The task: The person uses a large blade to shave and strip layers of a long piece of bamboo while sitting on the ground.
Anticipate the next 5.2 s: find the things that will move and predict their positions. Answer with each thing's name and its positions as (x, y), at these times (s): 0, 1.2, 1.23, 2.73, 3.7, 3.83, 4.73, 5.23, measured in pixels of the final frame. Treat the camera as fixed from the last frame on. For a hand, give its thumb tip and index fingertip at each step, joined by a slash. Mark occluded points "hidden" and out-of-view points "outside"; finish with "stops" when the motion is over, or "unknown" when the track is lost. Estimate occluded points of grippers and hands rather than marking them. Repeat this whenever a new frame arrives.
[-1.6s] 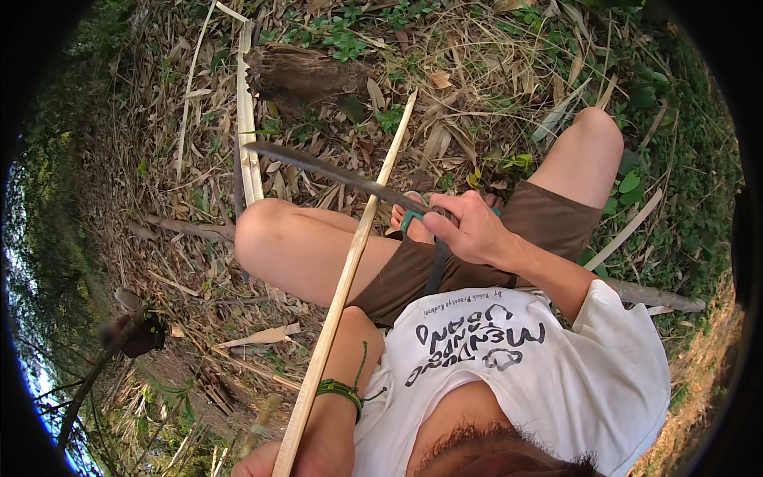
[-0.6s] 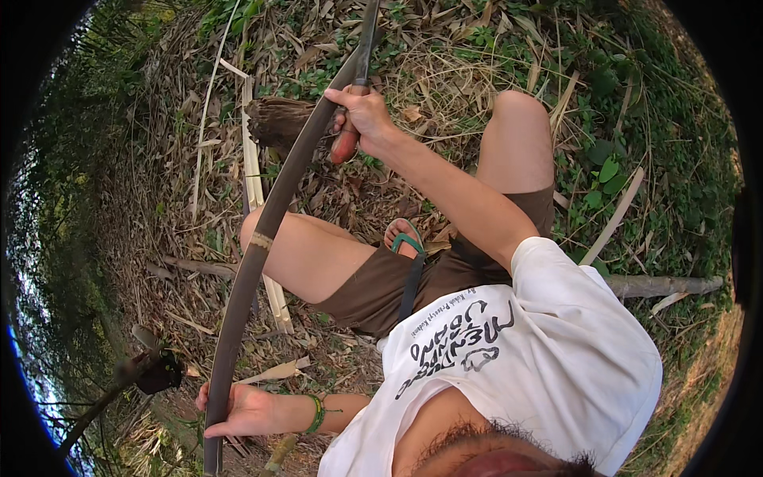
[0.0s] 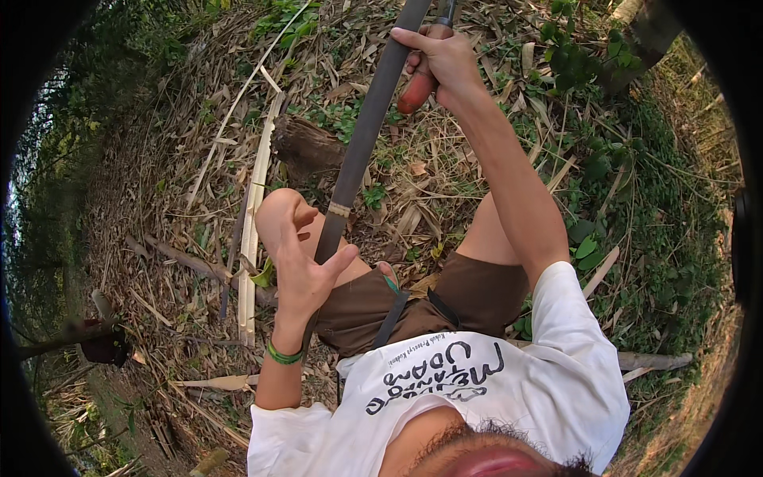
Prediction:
machete with reddish wooden handle: (445, 18) (397, 183) (397, 187) (442, 59) (436, 75) (459, 49) (446, 91) (438, 89)
long bamboo slat with dark skin and pale inner face: (339, 210) (414, 159) (415, 160) (412, 191) (408, 193) (420, 197) stops
left hand: (351, 241)/(311, 207) (414, 193)/(419, 200) (413, 194)/(420, 202) (417, 222)/(423, 225) (412, 231)/(423, 237) (419, 236)/(429, 245) (423, 231)/(430, 239) (419, 234)/(425, 244)
right hand: (398, 34)/(410, 41) (423, 197)/(456, 168) (423, 199)/(456, 169) (469, 82)/(493, 100) (470, 94)/(494, 101) (489, 73)/(511, 89) (476, 107)/(500, 113) (473, 106)/(497, 114)

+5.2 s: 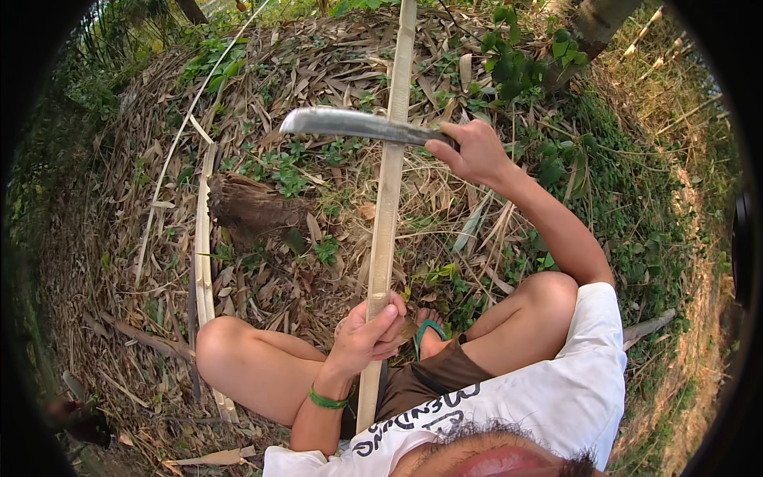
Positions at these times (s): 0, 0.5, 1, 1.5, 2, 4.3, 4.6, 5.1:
machete with reddish wooden handle: (384, 129) (388, 124) (397, 103) (436, 77) (464, 74) (390, 77) (386, 85) (369, 79)
long bamboo slat with dark skin and pale inner face: (380, 268) (383, 271) (387, 279) (405, 277) (418, 262) (355, 265) (353, 275) (339, 282)
left hand: (393, 307)/(402, 316) (394, 305)/(404, 313) (397, 320)/(406, 327) (410, 322)/(417, 332) (426, 303)/(435, 304) unknown
right hand: (427, 144)/(452, 146) (428, 143)/(457, 147) (437, 125)/(460, 138) (467, 102)/(483, 115) (470, 109)/(481, 129) (378, 133)/(391, 136) (375, 139)/(385, 139) (358, 135)/(373, 135)

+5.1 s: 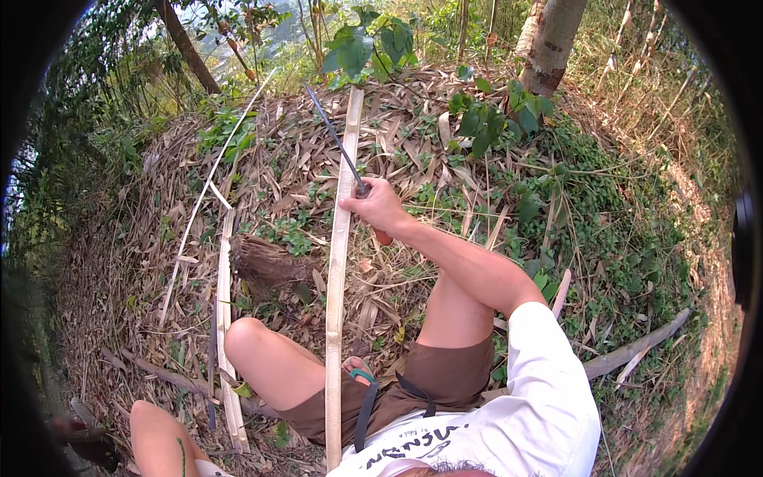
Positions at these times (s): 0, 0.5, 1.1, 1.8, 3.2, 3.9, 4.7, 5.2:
machete with reddish wooden handle: (347, 159) (351, 159) (353, 159) (378, 183) (342, 175) (459, 191) (479, 232) (423, 172)
long bamboo slat with dark skin and pale inner face: (334, 316) (335, 319) (338, 316) (324, 295) (248, 284) (361, 266) (375, 318) (338, 275)
left hand: outside (340, 368)/(275, 330) (352, 346)/(337, 341) (336, 320)/(330, 324) (259, 309)/(268, 311) (361, 293)/(372, 299) (369, 341)/(377, 348) (335, 290)/(347, 301)
right hand: (342, 203)/(354, 202) (344, 203)/(355, 204) (349, 195)/(358, 201) (394, 204)/(398, 203) (350, 201)/(366, 202) (447, 233)/(457, 238) (447, 261)/(452, 272) (402, 214)/(414, 217)

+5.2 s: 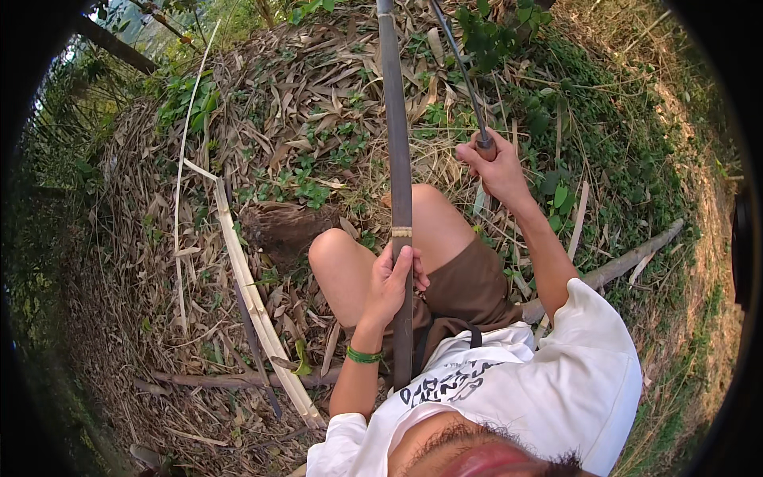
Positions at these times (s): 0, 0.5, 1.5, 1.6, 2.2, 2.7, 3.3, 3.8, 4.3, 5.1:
machete with reddish wooden handle: (475, 101) (417, 178) (421, 222) (423, 220) (508, 90) (403, 113) (366, 156) (383, 142) (388, 149) (403, 139)
long bamboo slat with dark skin and pale inner face: (402, 227) (418, 209) (439, 244) (440, 241) (452, 258) (352, 255) (367, 261) (370, 252) (373, 259) (375, 227)
left hand: (405, 245)/(417, 252) (443, 224)/(427, 222) (454, 261)/(449, 247) (452, 260)/(449, 244) (458, 321)/(450, 312) (381, 297)/(370, 300) (390, 275)/(370, 275) (410, 358)/(369, 351) (422, 326)/(382, 317) (427, 372)/(416, 347)
right hand: (459, 148)/(468, 149) (452, 207)/(466, 203) (466, 217)/(476, 211) (467, 217)/(478, 211) (523, 136)/(529, 142) (425, 186)/(437, 190) (352, 198)/(361, 195) (357, 182)/(368, 181) (364, 183)/(373, 183) (372, 153)/(382, 155)

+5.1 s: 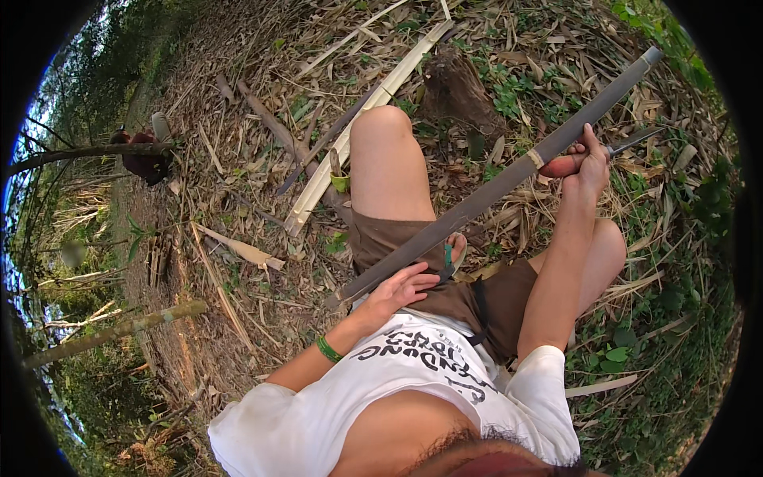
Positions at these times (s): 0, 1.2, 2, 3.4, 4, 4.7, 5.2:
machete with reddish wooden handle: (615, 149) (556, 108) (547, 147) (434, 143) (526, 147) (466, 136) (538, 137)
long bamboo slat with dark skin and pale inner face: (525, 166) (464, 69) (490, 118) (476, 122) (444, 115) (446, 114) (443, 97)
left hand: (414, 290)/(430, 268) (155, 103)/(258, 35) (218, 175)/(332, 114) (221, 190)/(325, 133) (225, 175)/(319, 132) (221, 168)/(313, 123) (233, 166)/(313, 85)
right hand: (586, 124)/(590, 137) (524, 137)/(528, 149) (545, 171)/(533, 203) (469, 200)/(473, 224) (522, 178)/(514, 211) (482, 177)/(482, 206) (535, 154)/(526, 189)

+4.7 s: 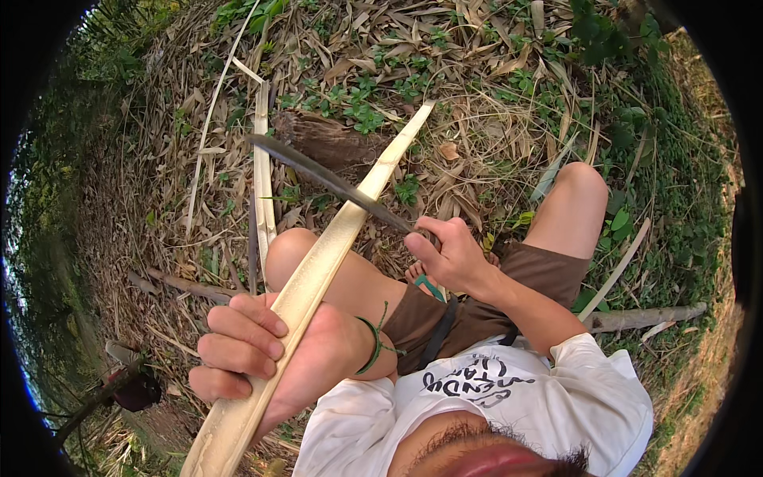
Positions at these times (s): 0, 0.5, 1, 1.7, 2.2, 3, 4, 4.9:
machete with reddish wooden handle: (364, 202) (418, 127) (433, 133) (366, 215) (390, 161) (381, 166) (381, 154) (360, 217)
long bamboo slat with dark skin and pale inner face: (336, 241) (323, 254) (316, 250) (318, 275) (306, 243) (288, 223) (303, 247) (314, 279)
left hand: (227, 461)/(246, 378) (235, 458)/(212, 354) (200, 431)/(198, 335) outside/(208, 445) outside/(175, 385) (159, 438)/(165, 344) outside/(177, 388) unknown
right hand: (409, 234)/(426, 245) (429, 146)/(444, 179) (441, 157)/(449, 179) (394, 242)/(408, 245) (405, 191)/(413, 220) (401, 183)/(406, 194) (405, 185)/(419, 211) (398, 268)/(412, 272)

